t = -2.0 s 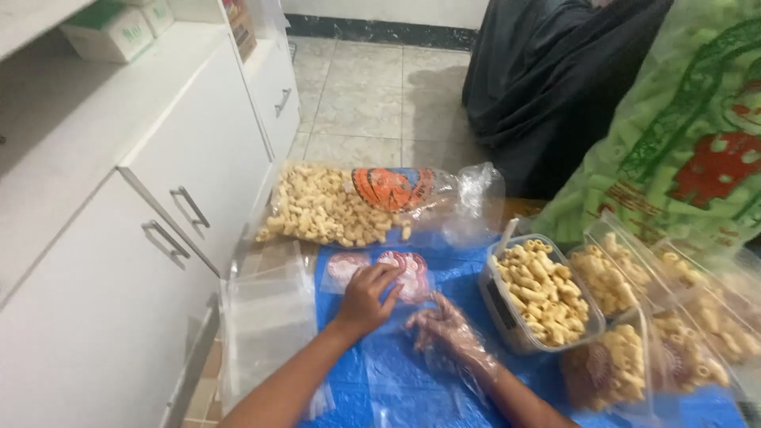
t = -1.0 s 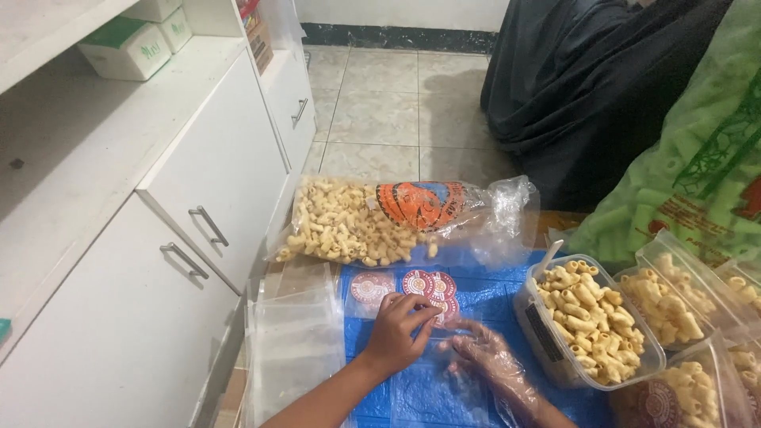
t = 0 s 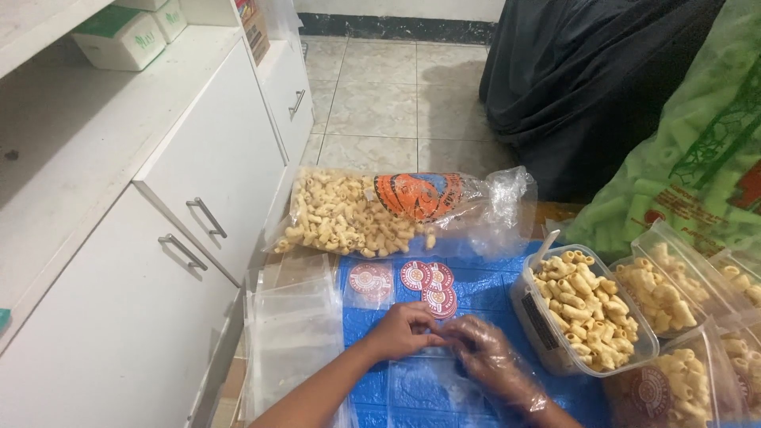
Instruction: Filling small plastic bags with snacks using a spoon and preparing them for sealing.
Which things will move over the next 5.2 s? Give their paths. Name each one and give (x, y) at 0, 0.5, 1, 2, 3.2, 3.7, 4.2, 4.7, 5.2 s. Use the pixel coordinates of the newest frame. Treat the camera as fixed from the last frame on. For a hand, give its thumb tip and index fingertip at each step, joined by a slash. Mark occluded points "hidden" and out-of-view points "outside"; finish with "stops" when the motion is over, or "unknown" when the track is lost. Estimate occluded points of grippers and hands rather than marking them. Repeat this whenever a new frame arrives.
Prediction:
small clear zip bag: (430, 376) (438, 374) (433, 373) (420, 369) (445, 298) (435, 292) (450, 322) (422, 326) (435, 329)
left hand: (444, 343)/(439, 337) (436, 323)/(432, 331) (436, 313)/(430, 342) (442, 323)/(437, 341) (381, 266)/(403, 264) (381, 269)/(365, 247) (448, 355)/(461, 295) (454, 371)/(483, 322) (458, 342)/(478, 320)
right hand: (445, 340)/(441, 334) (462, 324)/(464, 329) (447, 347)/(448, 356) (441, 382)/(433, 376) (486, 322)/(458, 303) (499, 311)/(451, 299) (479, 318)/(462, 314) (470, 329)/(445, 315) (469, 321)/(453, 331)

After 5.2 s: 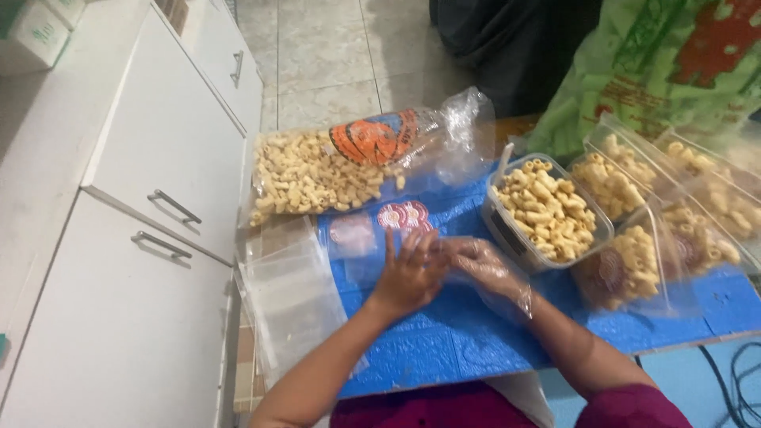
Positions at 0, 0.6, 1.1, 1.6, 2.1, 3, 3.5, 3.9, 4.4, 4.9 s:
small clear zip bag: (416, 264) (442, 234) (453, 245) (459, 255) (460, 258) (462, 258) (461, 251) (461, 252) (463, 256) (465, 258)
white plastic spoon: (503, 163) (503, 163) (515, 171) (596, 219) (582, 226) (556, 229) (572, 236) (526, 247) (590, 258) (573, 252)
left hand: (442, 271)/(455, 248) (463, 241)/(421, 176) (479, 251)/(436, 192) (485, 272)/(454, 216) (486, 279)/(456, 225) (487, 286)/(458, 224) (488, 277)/(451, 219) (488, 279)/(451, 221) (484, 283)/(457, 228) (486, 285)/(457, 228)
right hand: (441, 250)/(431, 263) (508, 161)/(518, 131) (541, 154)/(518, 165) (629, 217)/(625, 209) (605, 232)/(598, 231) (556, 239)/(560, 238) (598, 263)/(598, 261) (563, 276)/(556, 272) (603, 260)/(602, 264) (594, 269)/(592, 271)

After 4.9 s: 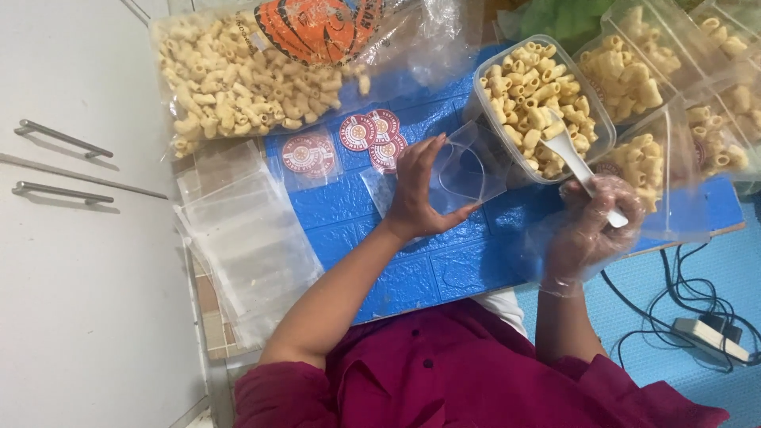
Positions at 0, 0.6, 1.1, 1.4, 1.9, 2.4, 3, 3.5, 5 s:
white plastic spoon: (577, 164) (569, 176) (579, 173) (573, 169) (558, 164) (560, 167) (540, 175) (582, 154) (563, 174)
right hand: (606, 188)/(603, 189) (590, 227)/(594, 218) (594, 184)/(587, 179) (597, 198)/(590, 194) (580, 196)/(566, 187) (584, 203)/(573, 193) (581, 215)/(567, 208) (596, 176)/(583, 177) (588, 222)/(584, 218)

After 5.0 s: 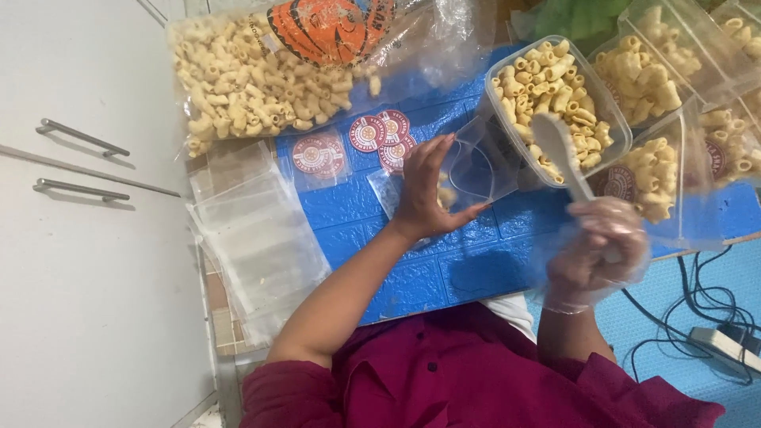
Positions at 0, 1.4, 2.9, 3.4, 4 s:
white plastic spoon: (574, 177) (535, 181) (562, 157) (556, 182) (610, 152)
right hand: (600, 227)/(596, 223) (571, 226)/(570, 207) (556, 193)/(559, 179) (580, 223)/(575, 218) (600, 174)/(593, 176)

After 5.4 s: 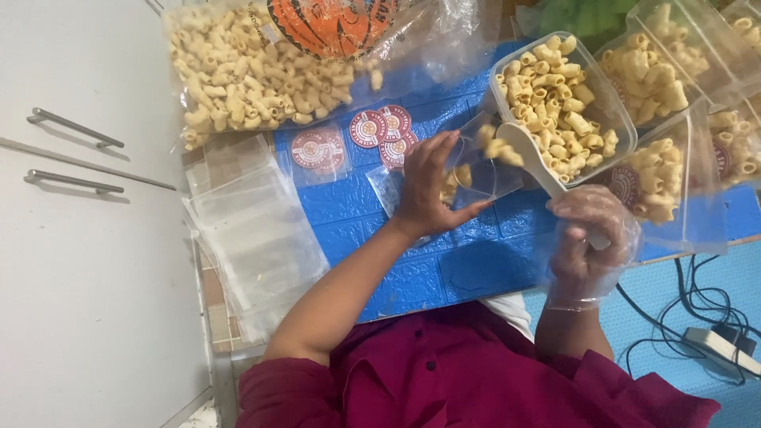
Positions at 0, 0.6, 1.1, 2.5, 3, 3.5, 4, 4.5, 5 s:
white plastic spoon: (547, 178) (587, 172) (588, 177) (580, 162) (598, 163) (542, 180) (563, 128) (609, 151) (583, 164)
right hand: (582, 225)/(568, 214) (597, 179)/(579, 175) (619, 207)/(600, 205) (598, 170)/(587, 167) (624, 187)/(599, 195) (583, 217)/(563, 217) (568, 154)/(561, 163) (621, 168)/(611, 174) (589, 159)/(587, 163)

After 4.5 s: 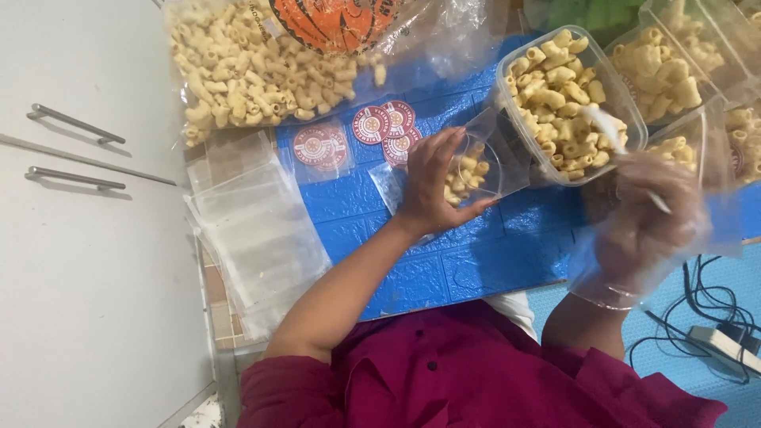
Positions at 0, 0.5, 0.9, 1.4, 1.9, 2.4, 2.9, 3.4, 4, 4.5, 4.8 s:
small clear zip bag: (466, 172) (466, 172) (468, 172) (471, 172) (473, 170) (472, 173) (473, 175) (474, 178) (473, 177) (465, 170) (438, 156)
white plastic spoon: (620, 147) (593, 161) (595, 167) (631, 175) (596, 172) (610, 154) (593, 167) (607, 173) (578, 185) (576, 174) (568, 167)
left hand: (492, 203)/(460, 135) (492, 202)/(461, 135) (493, 203)/(462, 136) (494, 202)/(464, 134) (495, 203)/(465, 136) (494, 204)/(463, 137) (495, 205)/(465, 137) (495, 204)/(465, 137) (495, 204)/(464, 138) (488, 201)/(453, 134) (467, 183)/(408, 129)
right hand: (632, 165)/(622, 171) (599, 156)/(596, 160) (610, 183)/(607, 179) (668, 216)/(659, 208) (620, 222)/(611, 216) (629, 169)/(621, 159) (608, 174)/(604, 177) (631, 201)/(627, 198) (597, 217)/(584, 214) (561, 202)/(592, 185) (507, 209)/(533, 177)

